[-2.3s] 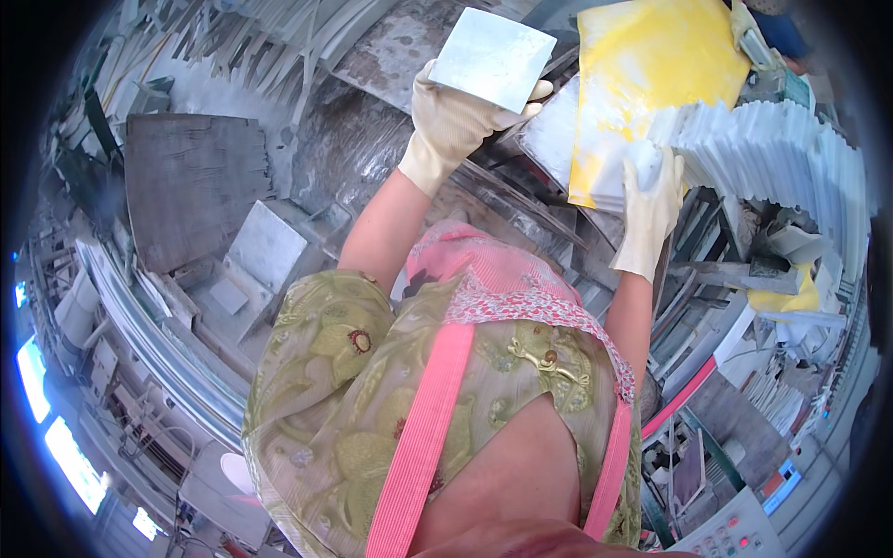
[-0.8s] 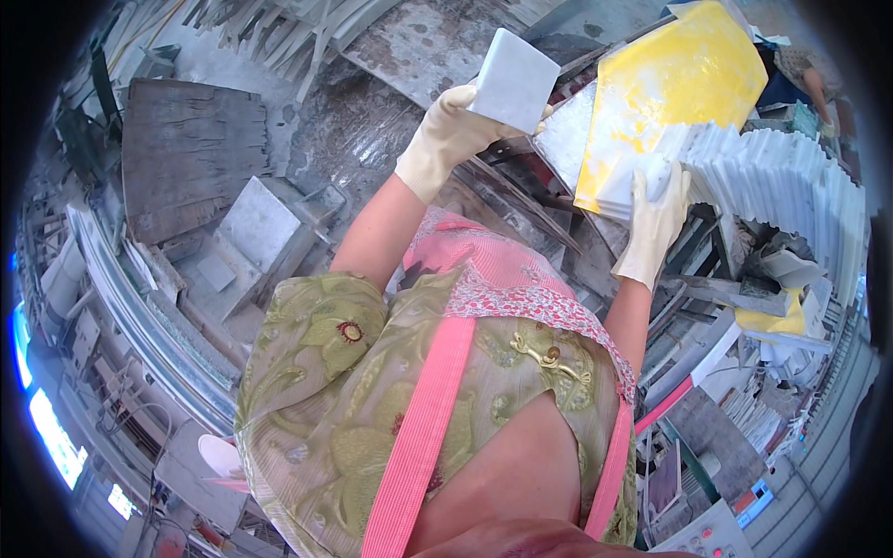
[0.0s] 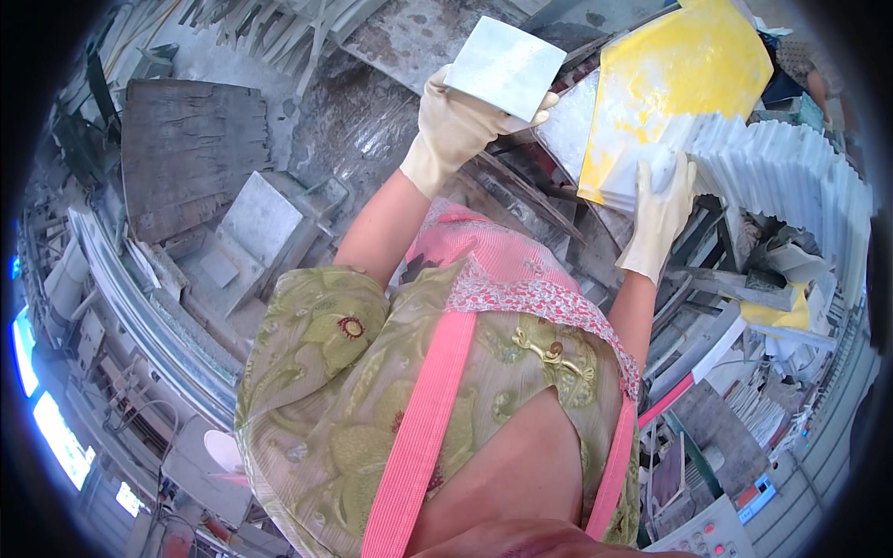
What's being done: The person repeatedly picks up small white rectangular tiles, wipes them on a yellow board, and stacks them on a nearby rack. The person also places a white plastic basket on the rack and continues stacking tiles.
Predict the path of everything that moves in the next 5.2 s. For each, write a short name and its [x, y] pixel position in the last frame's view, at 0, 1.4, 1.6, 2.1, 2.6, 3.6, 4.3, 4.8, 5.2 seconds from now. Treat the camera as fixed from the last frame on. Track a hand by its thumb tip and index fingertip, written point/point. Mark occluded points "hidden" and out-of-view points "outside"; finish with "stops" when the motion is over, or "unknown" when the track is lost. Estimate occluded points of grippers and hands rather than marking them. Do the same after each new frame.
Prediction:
white square marble tile: [505, 68] [428, 73] [440, 75] [581, 56] [631, 106] [629, 97] stops
small stack of white tiles: [639, 177] [639, 177] [639, 177] [639, 177] [639, 177] hidden [638, 152] [651, 166] [654, 170]
white square marble tile: hidden hidden hidden hidden hidden [710, 356] [710, 356] [726, 343] [696, 254]
left hand: [447, 57]/[522, 51] [405, 100]/[428, 62] [411, 98]/[445, 78] [566, 70]/[564, 57] [611, 97]/[637, 94] [643, 152]/[627, 85] [636, 179]/[615, 120] [647, 195]/[622, 144] [653, 206]/[648, 125]
right hand: [641, 165]/[680, 150] [646, 160]/[682, 151] [643, 160]/[679, 150] [631, 159]/[673, 148] [631, 160]/[665, 152] [658, 399]/[677, 402] [684, 368]/[703, 366] [700, 359]/[710, 358] [708, 262]/[695, 244]

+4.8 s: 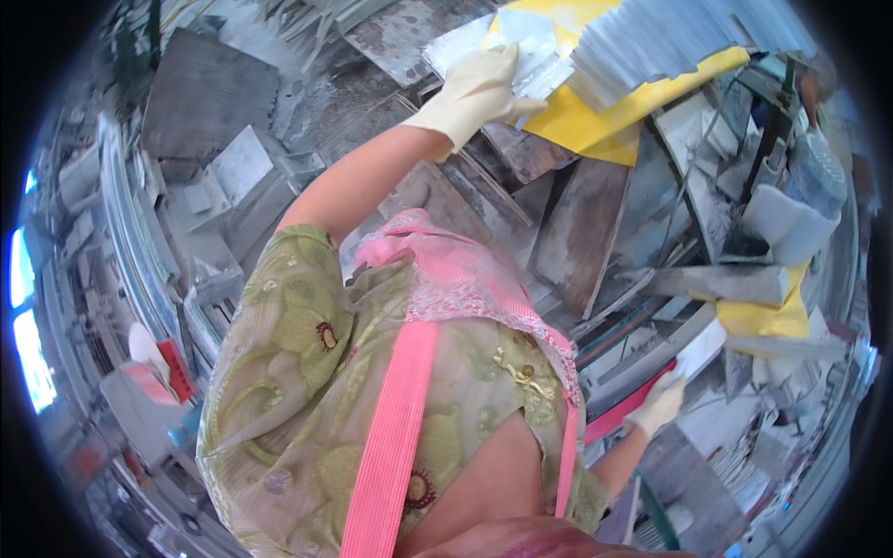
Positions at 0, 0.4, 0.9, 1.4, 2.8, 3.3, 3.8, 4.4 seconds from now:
small stack of white tiles: [540, 75] [548, 84] [550, 90] [543, 91] [528, 86] [516, 83] [525, 74] [511, 64]
white square marble tile: [698, 353] [602, 157] [558, 82] [564, 100] hidden hidden hidden hidden
left hand: [539, 106]/[506, 58] [550, 118]/[537, 42] [554, 125]/[547, 52] [535, 110]/[522, 45] [511, 103]/[515, 29] [481, 68]/[476, 50] [519, 116]/[508, 26] [515, 102]/[500, 44]
right hand: [664, 377]/[678, 379] [629, 178]/[618, 169] [571, 108]/[581, 99] [521, 137]/[562, 108] [571, 98]/[564, 77] [576, 86]/[548, 57] [544, 71]/[535, 49] [524, 68]/[526, 37]

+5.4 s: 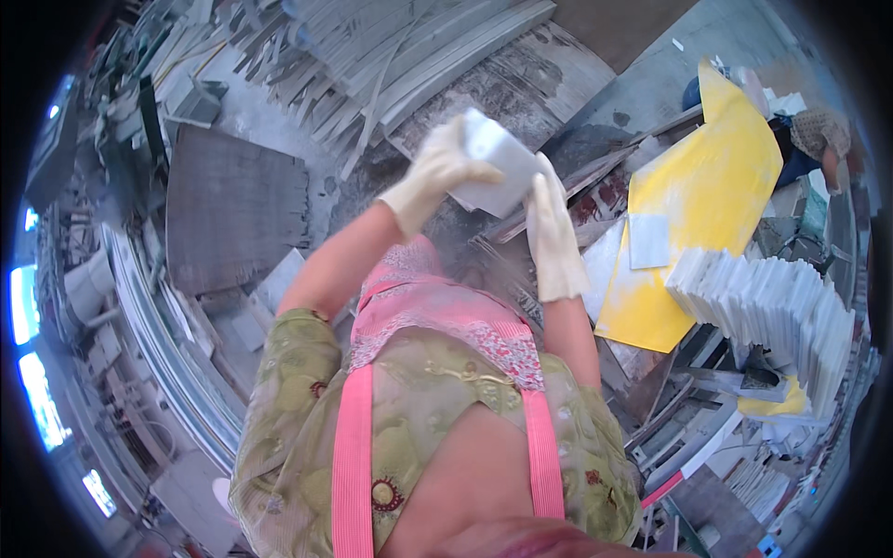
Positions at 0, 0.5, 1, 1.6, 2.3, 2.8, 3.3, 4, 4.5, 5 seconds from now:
small stack of white tiles: [495, 163] [358, 92] [421, 23] [482, 1] outside stops
left hand: [492, 176]/[473, 135] [361, 99]/[344, 78] [411, 38]/[411, 13] [468, 2]/outside outside [425, 25]/[419, 33] [427, 11]/[431, 20] [410, 34]/[402, 41] [350, 90]/[348, 93] [342, 89]/[342, 88]
right hand: [542, 183]/[544, 167] [542, 181]/[541, 185] [593, 122]/[588, 128] [479, 4]/[479, 14] outside/[493, 3] outside/[499, 6] outside [467, 2]/outside [493, 9]/[496, 14] [481, 19]/[489, 24]

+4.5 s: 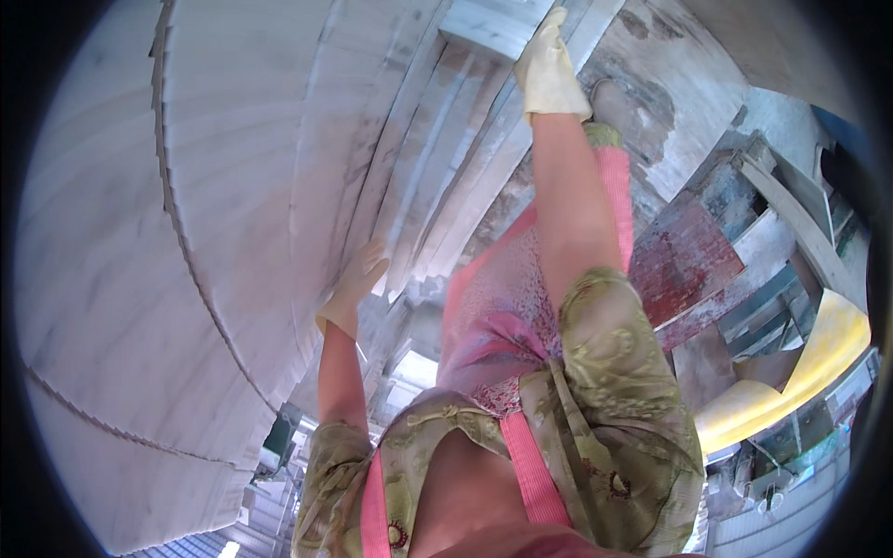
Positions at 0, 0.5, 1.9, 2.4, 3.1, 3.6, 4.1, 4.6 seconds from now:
left hand: [383, 261]/[378, 241] [370, 254]/[369, 249] [385, 262]/[379, 236] [372, 184]/[407, 180] [382, 232]/[380, 224] stops
right hand: [541, 23]/[545, 12] [525, 61]/[539, 46] [502, 81]/[503, 44] [510, 59]/[524, 9] [436, 39]/[444, 5] [456, 59]/[464, 24] [503, 55]/[502, 56] [518, 40]/[540, 19]

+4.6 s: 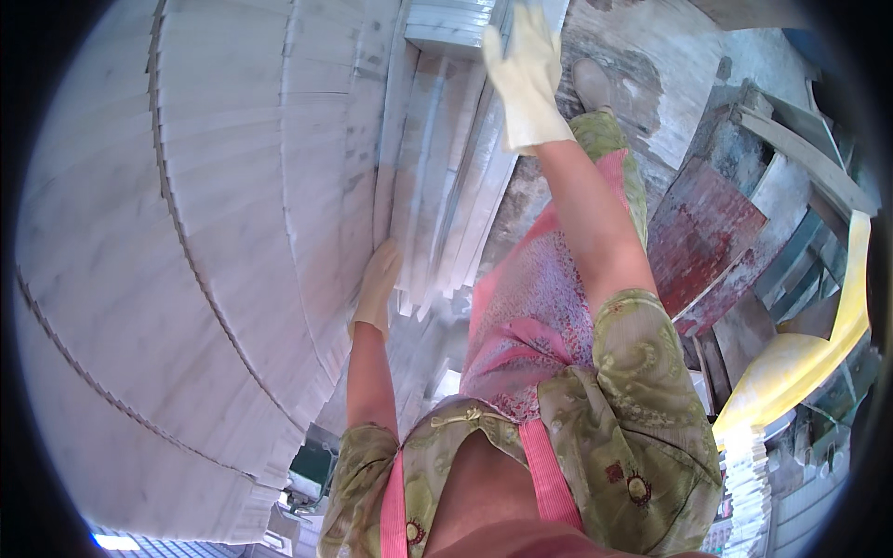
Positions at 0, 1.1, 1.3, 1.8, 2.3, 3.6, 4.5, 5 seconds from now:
white square marble tiles: hidden hidden hidden hidden hidden [730, 443] [708, 457] [711, 446]
left hand: [399, 256]/[391, 240] [402, 257]/[395, 238] [402, 259]/[398, 242] [412, 258]/[406, 243] [557, 321]/[540, 326] [698, 459]/[702, 447] [722, 459]/[730, 435] [731, 438]/[741, 420]
right hand: [478, 30]/[494, 6] [509, 41]/[480, 34] [497, 35]/[485, 17] [634, 349]/[625, 341] [563, 417]/[555, 411] [718, 444]/[732, 450] [703, 461]/[727, 467] [687, 441]/[684, 431]

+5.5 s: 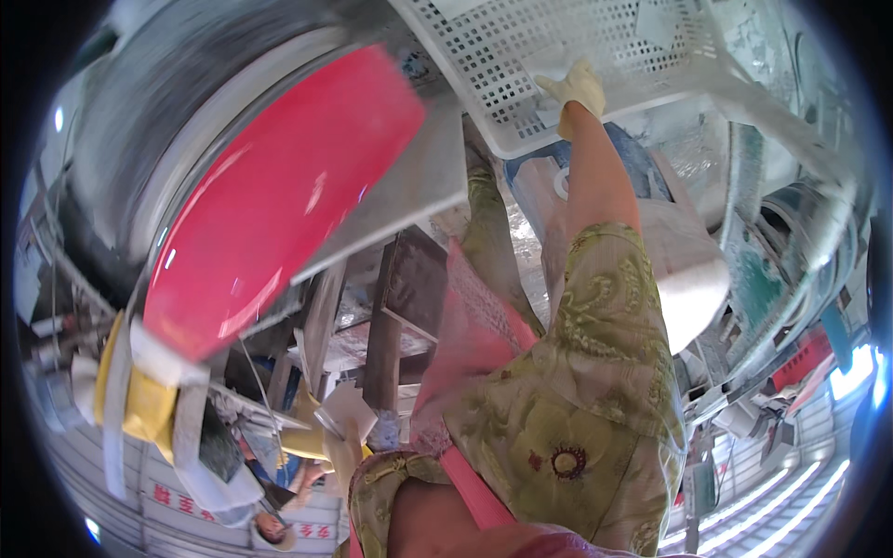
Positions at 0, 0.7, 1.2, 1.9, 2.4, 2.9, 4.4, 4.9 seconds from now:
white square marble tiles: [345, 416] [344, 407] [343, 400] [336, 454] [395, 470] [402, 448] [400, 452] [405, 462]
white square marble tile: hidden outside [505, 9] [315, 478] [390, 468] hidden hidden hidden
left hand: [349, 419]/[333, 414] [333, 401]/[313, 397] [347, 409]/[331, 400] [334, 471]/[337, 440] [392, 480]/[394, 460] [398, 459]/[403, 438] [400, 457]/[407, 436] [407, 476]/[402, 452]
right hand: [538, 79]/[574, 67] [467, 4]/outside [477, 20]/[514, 8] [362, 474]/[268, 480] [413, 453]/[371, 482] [429, 440]/[376, 450] [430, 449]/[375, 460] [381, 457]/[365, 439]

